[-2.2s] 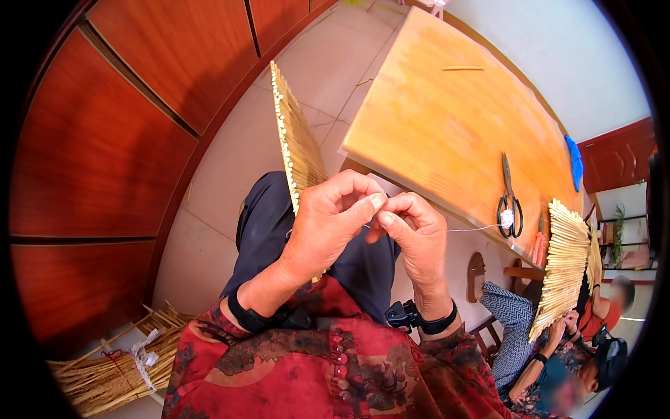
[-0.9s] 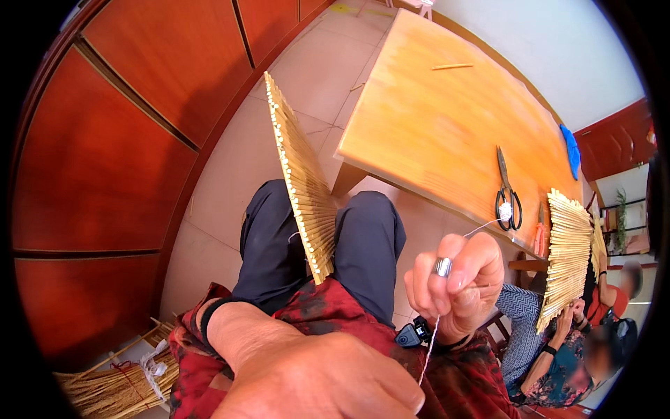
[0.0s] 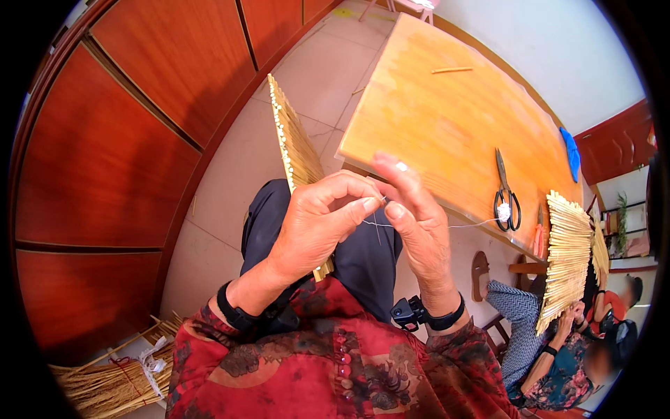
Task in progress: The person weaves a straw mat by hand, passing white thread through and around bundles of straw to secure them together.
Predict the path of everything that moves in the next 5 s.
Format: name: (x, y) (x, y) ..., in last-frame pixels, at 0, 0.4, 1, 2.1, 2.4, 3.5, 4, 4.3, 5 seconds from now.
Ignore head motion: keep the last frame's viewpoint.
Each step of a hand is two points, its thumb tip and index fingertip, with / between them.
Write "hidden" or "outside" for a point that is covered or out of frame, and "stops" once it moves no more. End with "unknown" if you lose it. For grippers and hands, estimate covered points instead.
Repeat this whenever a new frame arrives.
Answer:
white thread: (385, 225) (383, 227) (383, 226) (391, 227) (381, 225) (407, 225) (421, 250) (398, 221) (384, 225)
left hand: (373, 200)/(378, 201) (375, 200)/(381, 201) (372, 205)/(377, 206) (367, 211)/(368, 204) (368, 210)/(372, 204) (381, 257)/(387, 258) (381, 286)/(391, 273) (380, 220)/(387, 215) (373, 212)/(376, 207)
right hand: (389, 201)/(385, 167) (385, 199)/(384, 195) (415, 194)/(397, 203) (410, 199)/(406, 198) (411, 194)/(391, 210) (430, 204)/(428, 201) (453, 238)/(415, 236) (401, 213)/(393, 227) (397, 214)/(398, 210)

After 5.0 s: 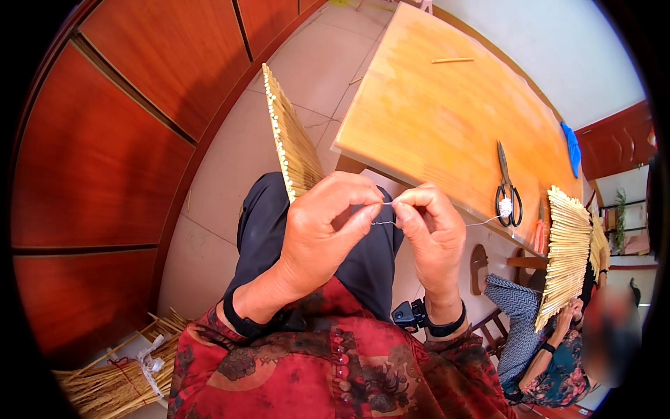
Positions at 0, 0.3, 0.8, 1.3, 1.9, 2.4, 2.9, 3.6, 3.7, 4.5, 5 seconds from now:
white thread: (384, 222) (383, 224) (374, 230) (381, 229) (381, 229) (377, 230) (375, 229) (368, 201) (367, 199) (362, 192) (361, 194)
sewing needle: hidden hidden (380, 234) (380, 232) (379, 232) (383, 230) (380, 222) (372, 200) (372, 199) (366, 196) (365, 198)
left hand: (372, 209)/(376, 204) (370, 210)/(376, 206) (367, 207)/(372, 204) (371, 203)/(379, 204) (369, 204)/(376, 200) (373, 202)/(378, 202) (369, 203)/(374, 199) (355, 201)/(358, 194) (354, 200)/(357, 193) (349, 196)/(352, 193) (349, 195)/(353, 192)
right hand: (397, 210)/(399, 206) (405, 205)/(398, 202) (381, 214)/(374, 181) (383, 192)/(386, 192) (383, 202)/(375, 191) (391, 195)/(391, 195) (399, 202)/(390, 201) (379, 208)/(373, 201) (378, 208)/(372, 201) (374, 207)/(367, 202) (372, 209)/(365, 204)

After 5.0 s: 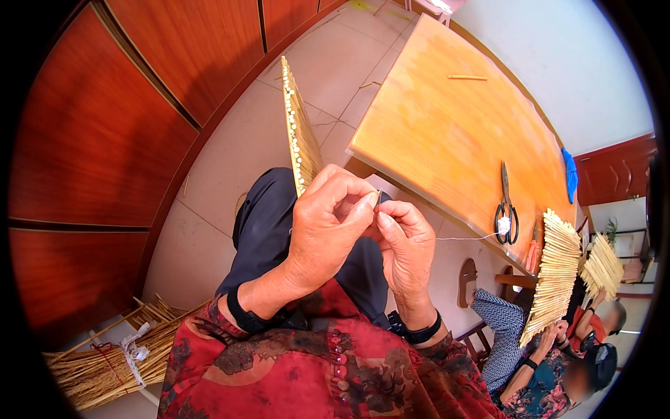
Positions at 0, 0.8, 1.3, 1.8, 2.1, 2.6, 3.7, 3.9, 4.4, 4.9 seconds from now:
white thread: (377, 199) (376, 199) (377, 199) (376, 199) (376, 199) (378, 204) (387, 233) (394, 231) (390, 234) (383, 221)
sewing needle: (379, 203) (379, 203) (379, 203) (378, 203) (378, 203) (377, 211) (382, 242) (384, 247) (371, 223) (393, 226)
left hand: (364, 199)/(369, 197) (363, 201)/(368, 199) (363, 200)/(368, 198) (366, 200)/(367, 198) (365, 198)/(367, 197) (371, 198)/(373, 199) (381, 219)/(382, 220) (385, 227)/(384, 223) (384, 192)/(391, 203) (390, 186)/(395, 200)
right hand: (385, 215)/(378, 209) (386, 214)/(379, 208) (388, 212)/(379, 206) (384, 216)/(380, 208) (383, 216)/(379, 207) (380, 218)/(376, 208) (394, 206)/(396, 202) (401, 199)/(403, 195) (397, 207)/(394, 197) (405, 229)/(402, 220)

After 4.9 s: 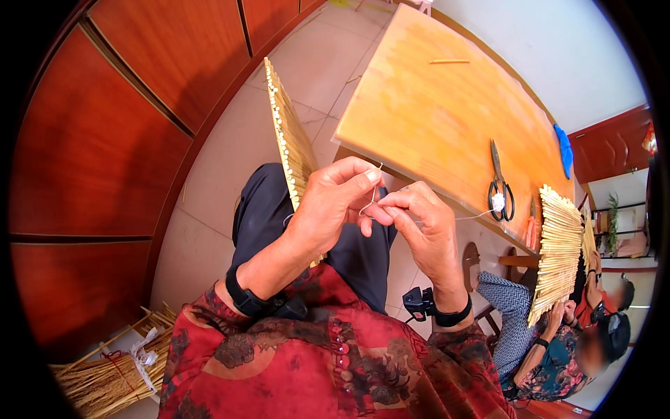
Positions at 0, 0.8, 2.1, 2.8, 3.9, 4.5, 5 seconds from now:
white thread: (371, 202) (373, 182) (431, 117) (444, 109) (453, 163) (487, 132) (418, 178)
sewing needle: (381, 207) (423, 226) (560, 121) (590, 101) (626, 112) hidden hidden
left hand: (373, 167)/(380, 181) (293, 122)/(305, 124) (162, 160)/(166, 158) (156, 195)/(159, 195) (144, 276)/(143, 280) (160, 257)/(160, 262) (164, 204)/(166, 209)
right hand: (394, 209)/(389, 201) (435, 230)/(434, 221) (563, 126)/(565, 127) (594, 107)/(595, 107) (629, 115)/(629, 114) unknown

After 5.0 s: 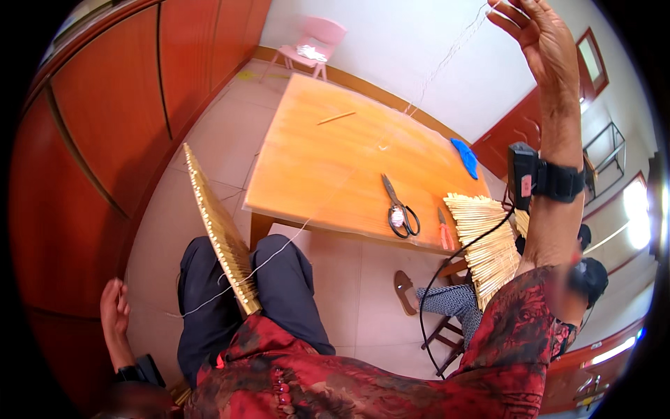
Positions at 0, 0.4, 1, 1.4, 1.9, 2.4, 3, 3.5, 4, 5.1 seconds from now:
white thread: (309, 220) (292, 239) (325, 226) (345, 221) (334, 243) (357, 247) (326, 176) (277, 234) (285, 229) (262, 255)
sewing needle: (495, 5) outside (529, 49) (506, 61) (487, 76) (528, 50) (478, 141) (469, 145) (513, 130) (513, 99)
left hand: (115, 281)/(118, 286) (144, 294)/(145, 302) (117, 352)/(123, 356) (176, 286)/(179, 292) (237, 218)/(237, 212) (329, 249)/(334, 239) (165, 236)/(173, 238) (159, 278)/(168, 282) (182, 277)/(187, 278) (142, 330)/(147, 330)
right hand: outside outside/(472, 0) (530, 52)/(525, 52) (517, 71)/(504, 67) (498, 97)/(477, 86) (541, 85)/(507, 59) (483, 149)/(479, 148) (475, 150)/(468, 149) (514, 139)/(509, 134) (512, 108)/(507, 103)

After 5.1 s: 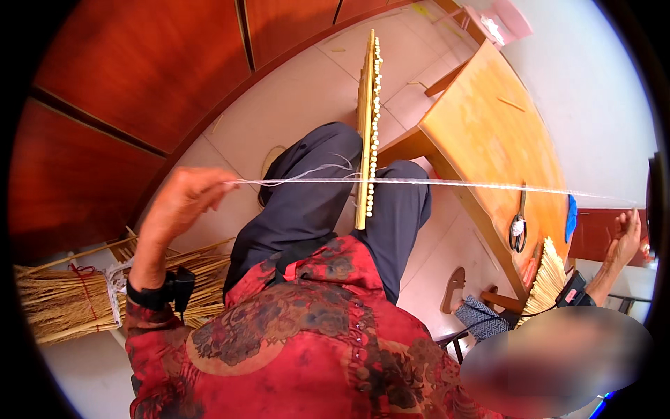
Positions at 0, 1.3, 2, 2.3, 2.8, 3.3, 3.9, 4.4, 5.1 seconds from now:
white thread: (424, 182) (414, 228) (406, 228) (423, 237) (438, 246) (442, 247) (458, 254) (492, 247) (447, 246)
sewing needle: (636, 208) (489, 279) hidden hidden hidden hidden hidden hidden hidden
left hand: (227, 186)/(233, 188) (190, 108)/(197, 107) (343, 155)/(352, 151) (406, 211)/(416, 207) (430, 230)/(432, 226) (451, 230)/(461, 230) (465, 239)/(480, 234) (478, 234)/(467, 234) (489, 243)/(470, 254)
right hand: (632, 214)/(631, 206) (492, 284)/(491, 283) (416, 268)/(416, 264) (423, 257)/(446, 214) (451, 262)/(445, 253) (446, 258)/(444, 230) (458, 258)/(454, 228) (506, 266)/(494, 263) (475, 255)/(486, 220)

